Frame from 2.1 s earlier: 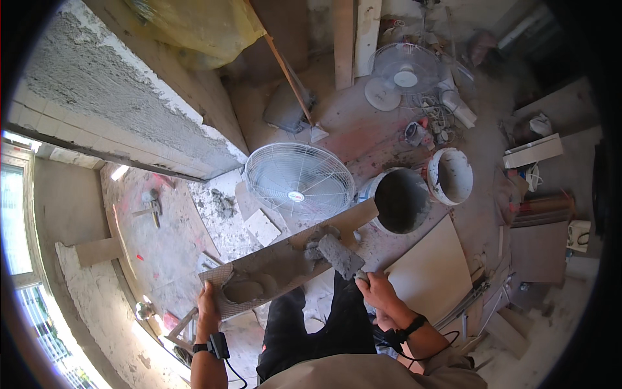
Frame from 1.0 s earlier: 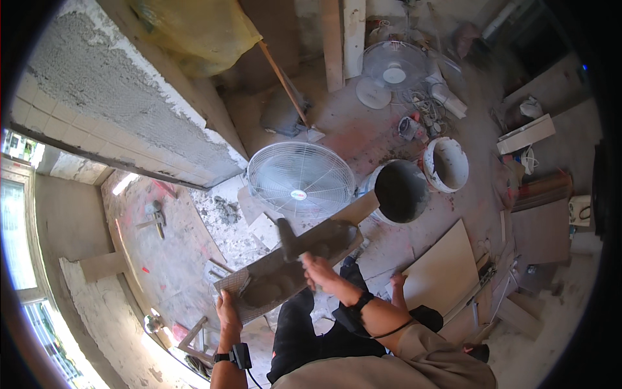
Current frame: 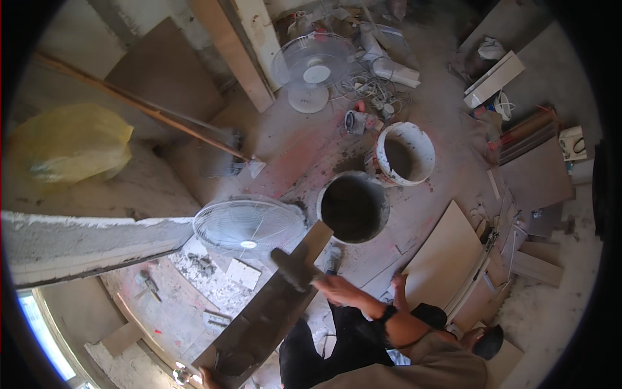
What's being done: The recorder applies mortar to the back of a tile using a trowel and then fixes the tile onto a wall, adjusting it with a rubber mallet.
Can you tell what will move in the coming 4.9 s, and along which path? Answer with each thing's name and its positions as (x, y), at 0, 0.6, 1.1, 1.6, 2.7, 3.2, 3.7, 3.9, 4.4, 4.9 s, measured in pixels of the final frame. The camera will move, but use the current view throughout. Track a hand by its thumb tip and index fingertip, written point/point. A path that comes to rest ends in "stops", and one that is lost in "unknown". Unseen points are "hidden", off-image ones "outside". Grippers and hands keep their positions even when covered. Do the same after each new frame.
long notched beige tile: (269, 313) (293, 319) (275, 326) (271, 321) (275, 317) (277, 319) (279, 317) (281, 315) (281, 318) (287, 328)
mortar-covered trowel: (294, 269) (355, 211) (349, 213) (336, 239) (352, 245) (344, 243) (341, 238) (326, 238) (274, 291) (369, 209)
left hand: (201, 368)/(208, 364) outside (198, 376)/(207, 373) (200, 368)/(212, 360) (209, 365)/(217, 358) (208, 364)/(220, 358) (214, 366)/(222, 360) (216, 365)/(223, 358) (222, 365)/(230, 360) (213, 386)/(220, 384)
right hand: (315, 280)/(321, 288) (353, 219)/(356, 219) (362, 224)/(367, 222) (365, 242)/(369, 232) (372, 259)/(379, 256) (362, 246)/(367, 257) (362, 241)/(369, 254) (338, 242)/(344, 253) (295, 291)/(303, 303) (381, 216)/(382, 218)

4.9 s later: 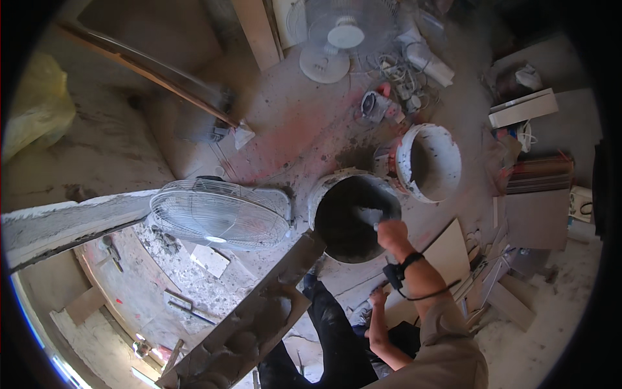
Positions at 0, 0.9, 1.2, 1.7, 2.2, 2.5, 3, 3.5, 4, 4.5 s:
long notched beige tile: (251, 333) (246, 335) (239, 328) (233, 331) (229, 331) (220, 341) (227, 332) (226, 347) (228, 337) (227, 329)
mortar-covered trowel: (369, 216) (343, 214) (350, 236) (204, 374) (223, 375) (208, 380) (231, 384) (179, 335) (217, 387) (240, 361)
left hand: outside/(176, 386) outside/(172, 385) (167, 377)/(174, 374) (176, 357)/(189, 349) (173, 347)/(186, 340) (169, 351)/(182, 345) (169, 345)/(184, 341) (180, 354)/(192, 345) (169, 351)/(183, 342) (165, 349)/(178, 342)
right hand: (382, 228)/(382, 230) (354, 236)/(360, 234) (368, 269)/(373, 266) (238, 381)/(230, 375) (251, 382)/outside (231, 388)/outside outside/(265, 387) (196, 345)/(212, 339) outside (263, 376)/(279, 377)

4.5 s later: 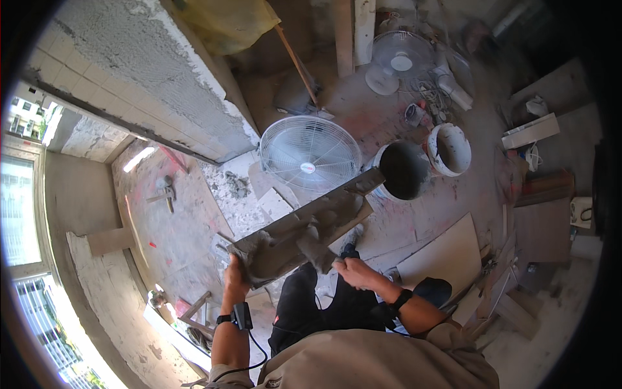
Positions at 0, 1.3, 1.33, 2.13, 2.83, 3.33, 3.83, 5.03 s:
mortar-covered trowel: (317, 252) (387, 182) (385, 181) (378, 193) (364, 213) (362, 213) (315, 251) (407, 201)
right hand: (335, 264)/(344, 275) (389, 188)/(391, 193) (387, 187)/(389, 191) (405, 208)/(407, 199) (382, 227)/(380, 242) (375, 225)/(375, 241) (334, 263)/(337, 279) (409, 219)/(413, 222)

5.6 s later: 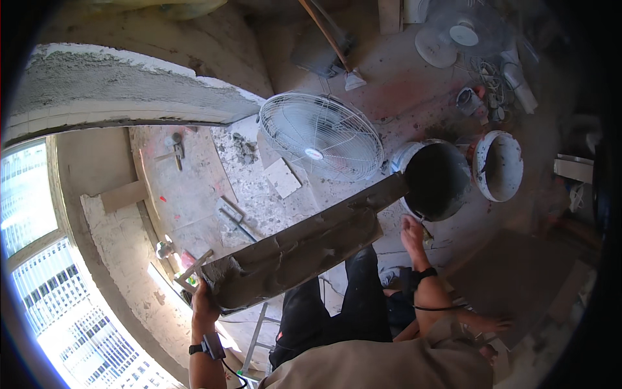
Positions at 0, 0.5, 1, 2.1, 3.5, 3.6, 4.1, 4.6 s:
long notched beige tile: (301, 251) (308, 266) (241, 288) (69, 211) (24, 120) (22, 116) hidden hidden
left hand: (203, 276)/(217, 269) (218, 288)/(231, 282) (176, 301)/(185, 295) (58, 248)/(59, 235) unknown
right hand: (404, 219)/(402, 216) (397, 215)/(383, 216) (351, 236)/(336, 228) (83, 148)/(93, 157) (51, 99)/(50, 100) (50, 94)/(48, 97) (54, 90)/(51, 94) (56, 89)/(53, 92)

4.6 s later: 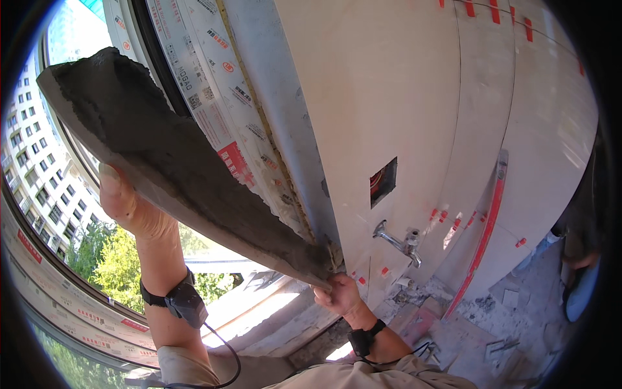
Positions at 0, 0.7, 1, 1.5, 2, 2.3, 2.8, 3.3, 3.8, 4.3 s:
long notched beige tile: (177, 170) (232, 142) (257, 148) (285, 146) (291, 143) (294, 137) (296, 113) (306, 118) (310, 115) (312, 122)
left hand: (97, 176)/(126, 106) (194, 74)/(167, 45) (219, 68)/(183, 42) (266, 48)/(219, 33) (289, 46)/(230, 26) (302, 45)/(236, 23) (295, 119)/(253, 73) (322, 186)/(279, 132) unknown
right hand: (335, 274)/(315, 279) (334, 267)/(314, 259) (337, 266)/(315, 258) (341, 261)/(319, 254) (347, 260)/(320, 256) (346, 267)/(324, 256) (348, 259)/(322, 255) (334, 268)/(328, 262) (337, 264)/(328, 262) (340, 268)/(331, 269)

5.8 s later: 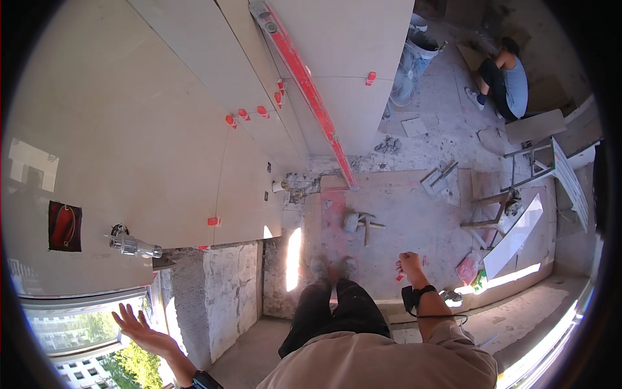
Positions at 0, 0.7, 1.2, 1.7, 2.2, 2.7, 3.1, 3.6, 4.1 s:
red plastic tile wedge: (399, 277) (399, 277) (399, 277) (396, 283) (400, 256) (322, 281) (208, 295) (179, 282) (186, 259)
left hand: (124, 328)/(115, 306) (298, 277)/(300, 281) (335, 284)/(333, 293) (326, 268)/(322, 277) (344, 275)/(338, 274) (315, 295)/(313, 287) (204, 309)/(195, 303) (171, 280)/(169, 277) (182, 267)/(181, 265)
right hand: (400, 254)/(398, 258) (420, 277)/(417, 280) (411, 280)/(410, 283) (396, 279)/(398, 281) (405, 251)/(406, 251) (317, 265)/(325, 272) (204, 280)/(215, 286) (186, 254)/(191, 257) (189, 255)/(198, 261)

